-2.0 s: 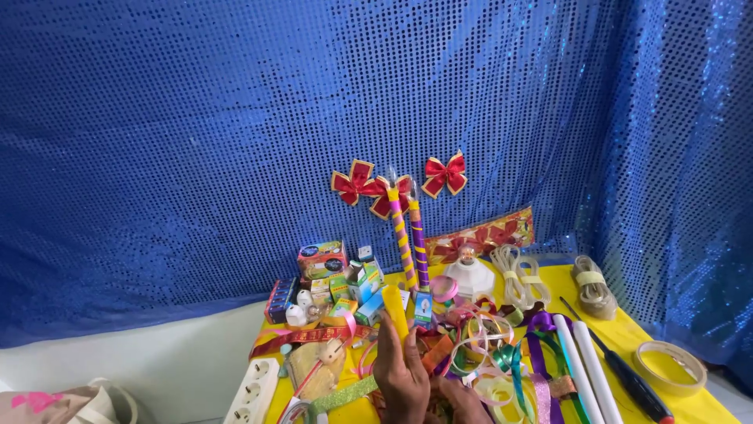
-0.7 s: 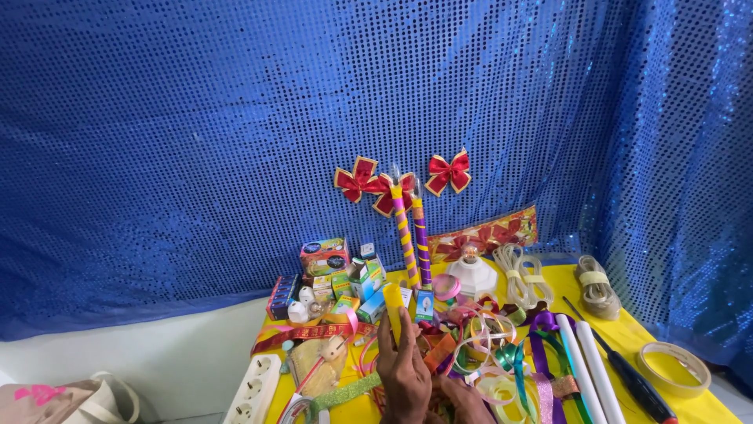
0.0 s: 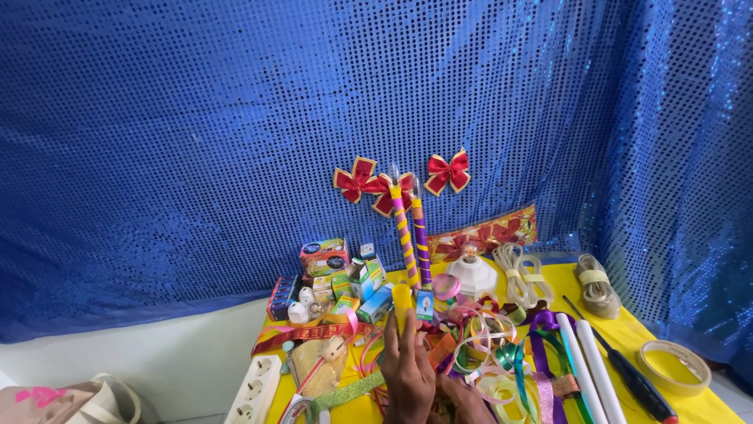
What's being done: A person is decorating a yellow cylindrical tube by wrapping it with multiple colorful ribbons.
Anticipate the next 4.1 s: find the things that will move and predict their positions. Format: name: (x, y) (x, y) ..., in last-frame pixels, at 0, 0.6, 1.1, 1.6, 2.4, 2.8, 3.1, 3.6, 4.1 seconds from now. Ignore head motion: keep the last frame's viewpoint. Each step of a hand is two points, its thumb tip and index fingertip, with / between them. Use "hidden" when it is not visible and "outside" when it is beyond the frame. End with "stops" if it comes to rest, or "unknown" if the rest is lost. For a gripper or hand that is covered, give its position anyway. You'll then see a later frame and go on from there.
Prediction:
yellow cylindrical tube: (402, 311) (430, 320) (379, 335) (378, 344) (384, 355) (383, 356) stops
left hand: (418, 337)/(409, 312) (430, 354)/(417, 330) (384, 343)/(382, 332) (386, 356)/(380, 332) (400, 361)/(389, 334) (401, 365)/(386, 332) (405, 366)/(390, 334) (416, 374)/(397, 336) (406, 370)/(390, 336)
right hand: (424, 417)/(421, 383) (430, 404)/(429, 381) (442, 382)/(434, 368) (440, 387)/(435, 370) (440, 385)/(437, 368) (441, 381)/(437, 366) (442, 382)/(440, 368) (443, 381)/(440, 363) (447, 377)/(440, 356)

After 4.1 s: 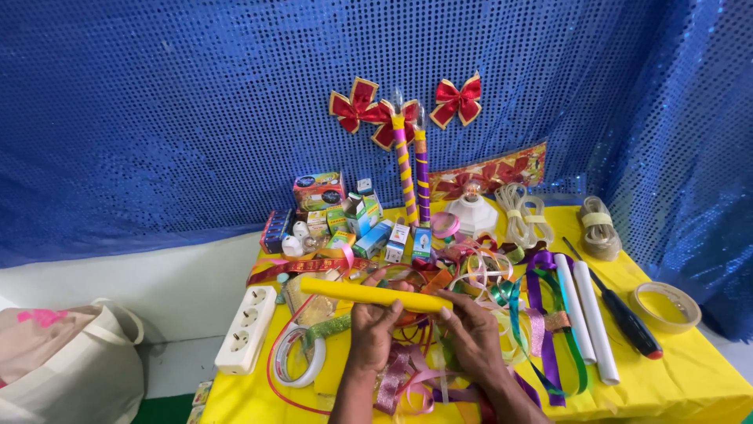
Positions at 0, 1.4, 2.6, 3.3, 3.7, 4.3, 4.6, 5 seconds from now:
yellow cylindrical tube: (376, 296) (371, 302) (382, 299) (376, 296) (357, 289) stops
left hand: (401, 304)/(385, 271) (393, 308)/(382, 282) (395, 299)/(385, 285) (389, 300)/(377, 284) (360, 291)/(356, 275) (345, 292)/(353, 278) stops
right hand: (441, 312)/(435, 292) (441, 313)/(438, 307) (450, 309)/(443, 316) (447, 310)/(437, 317) (451, 307)/(437, 305) (466, 295)/(450, 307) (478, 271)/(461, 282) (532, 252)/(513, 262)

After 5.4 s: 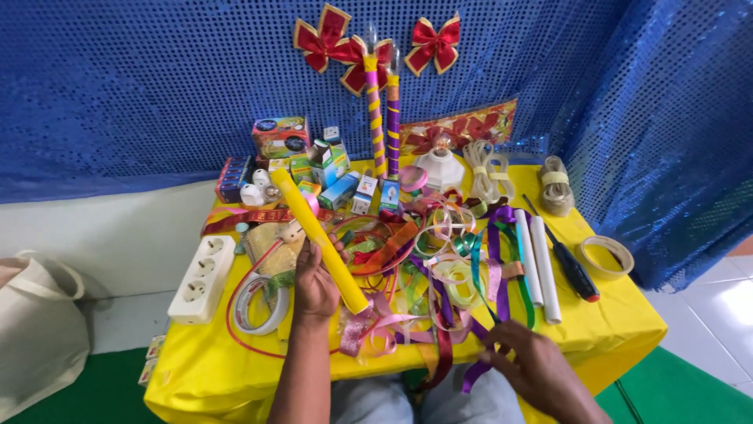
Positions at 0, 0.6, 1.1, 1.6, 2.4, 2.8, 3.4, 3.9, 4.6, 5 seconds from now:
yellow cylindrical tube: (319, 241) (319, 241) (320, 240) (320, 241) (313, 241) (317, 238) (318, 240) (300, 242) (291, 245) (292, 247)
green glitter ribbon: (285, 280) (285, 280) (285, 280) (285, 280) (285, 280) (285, 280) (285, 280) (285, 280) (340, 258) (353, 201)
purple satin ribbon: (495, 251) (495, 251) (495, 246) (493, 244) (477, 216) (438, 212) stops
left hand: (315, 246)/(320, 230) (316, 247)/(319, 230) (319, 247)/(321, 230) (319, 247)/(320, 229) (306, 246)/(315, 233) (310, 245)/(318, 233) (309, 245)/(320, 231) (294, 248)/(304, 226) (282, 252)/(298, 229) (284, 255)/(299, 231)
right hand: (477, 354)/(482, 350) (480, 338)/(474, 334) (470, 339)/(461, 333) (485, 293)/(479, 288) (489, 224)/(481, 211) (439, 185)/(433, 186) (439, 202)/(436, 200) (459, 159)/(459, 154) (344, 257)/(337, 253) (372, 189)/(366, 184)

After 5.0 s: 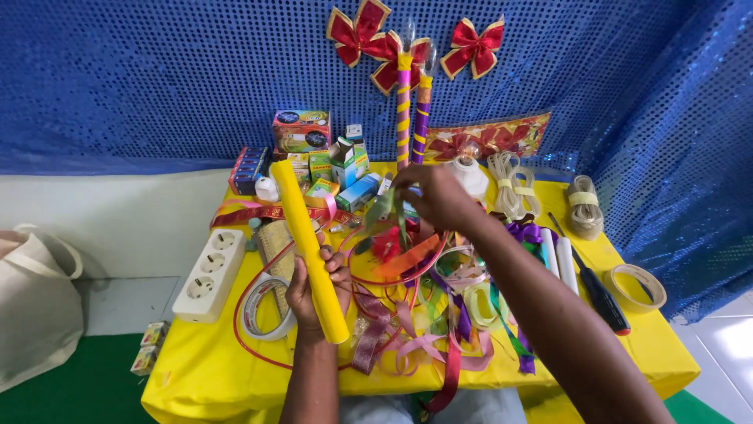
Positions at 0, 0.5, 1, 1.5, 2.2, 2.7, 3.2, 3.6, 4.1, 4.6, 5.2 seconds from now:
yellow cylindrical tube: (309, 252) (315, 250) (322, 246) (326, 244) (328, 245) (331, 241) (306, 208) (258, 188) (278, 199) (285, 208) (338, 242)
green glitter ribbon: (380, 210) (448, 133) (422, 175) (404, 188) (389, 200) (362, 222) (349, 207) (326, 207) (353, 211) (386, 227) (419, 242)
left hand: (300, 260)/(318, 236) (306, 258)/(323, 235) (312, 252)/(328, 237) (314, 249)/(329, 235) (319, 246)/(334, 235) (365, 240)/(345, 218) (341, 200)/(328, 185) (300, 181)/(283, 164) (311, 195)/(299, 179) (316, 201)/(303, 187) (372, 239)/(364, 225)
right hand: (399, 198)/(393, 191) (453, 121)/(460, 127) (424, 144)/(428, 142) (408, 155)/(404, 162) (408, 171)/(402, 179) (375, 222)/(371, 224) (397, 236)/(386, 216) (384, 256)/(384, 253) (424, 167)/(421, 170) (452, 151)/(449, 160) (428, 177)/(423, 187)

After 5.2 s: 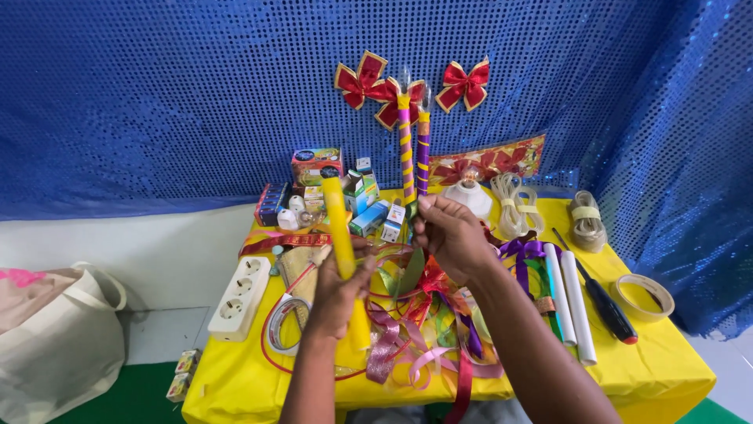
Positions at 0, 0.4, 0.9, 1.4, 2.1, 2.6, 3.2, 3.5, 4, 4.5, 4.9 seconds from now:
yellow cylindrical tube: (346, 264) (370, 280) (388, 290) (378, 285) (366, 282) (363, 283) (366, 287) (369, 290) (378, 278) (371, 263) (382, 257)
green glitter ribbon: (413, 259) (412, 269) (414, 257) (413, 264) (399, 276) (385, 284) (389, 283) (388, 282) (402, 272) (398, 281) (406, 290)
left hand: (375, 259)/(369, 248) (400, 284)/(391, 271) (426, 293)/(415, 288) (407, 283)/(396, 277) (390, 272)/(379, 269) (370, 269)/(373, 266) (371, 282)/(374, 271) (361, 278)/(374, 270) (384, 287)/(373, 258) (369, 275)/(369, 267) (393, 292)/(380, 256)
right hand: (422, 202)/(418, 211) (420, 212)/(418, 219) (424, 211)/(424, 213) (421, 237)/(415, 241) (435, 257)/(448, 222) (401, 292)/(395, 277) (407, 291)/(395, 269) (400, 287)/(395, 289) (421, 273)/(417, 276) (407, 299)/(412, 302) (407, 302)/(407, 308)

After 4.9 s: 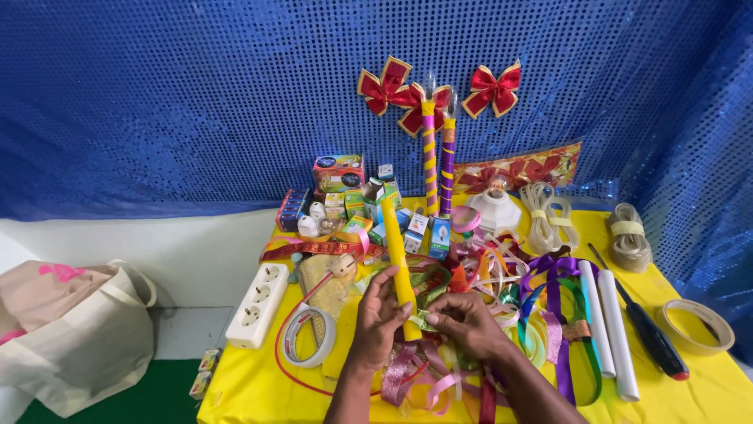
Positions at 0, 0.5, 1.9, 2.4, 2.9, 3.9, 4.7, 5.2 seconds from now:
yellow cylindrical tube: (401, 270) (404, 266) (407, 264) (408, 265) (406, 265) (402, 265) (365, 258) (350, 261)
green glitter ribbon: (426, 306) (427, 312) (428, 314) (428, 317) (427, 318) (424, 319) (415, 300) (414, 293)
left hand: (412, 308)/(399, 269) (409, 309)/(414, 287) (416, 324)/(419, 282) (418, 329)/(419, 281) (414, 329)/(416, 280) (411, 326)/(411, 275) (396, 306)/(384, 282) (393, 297)/(379, 263)
right hand: (427, 319)/(426, 325) (426, 322)/(427, 324) (424, 326)/(423, 323) (424, 326)/(424, 324) (424, 326)/(423, 324) (429, 316)/(430, 311) (432, 298)/(429, 294) (405, 310)/(408, 288)

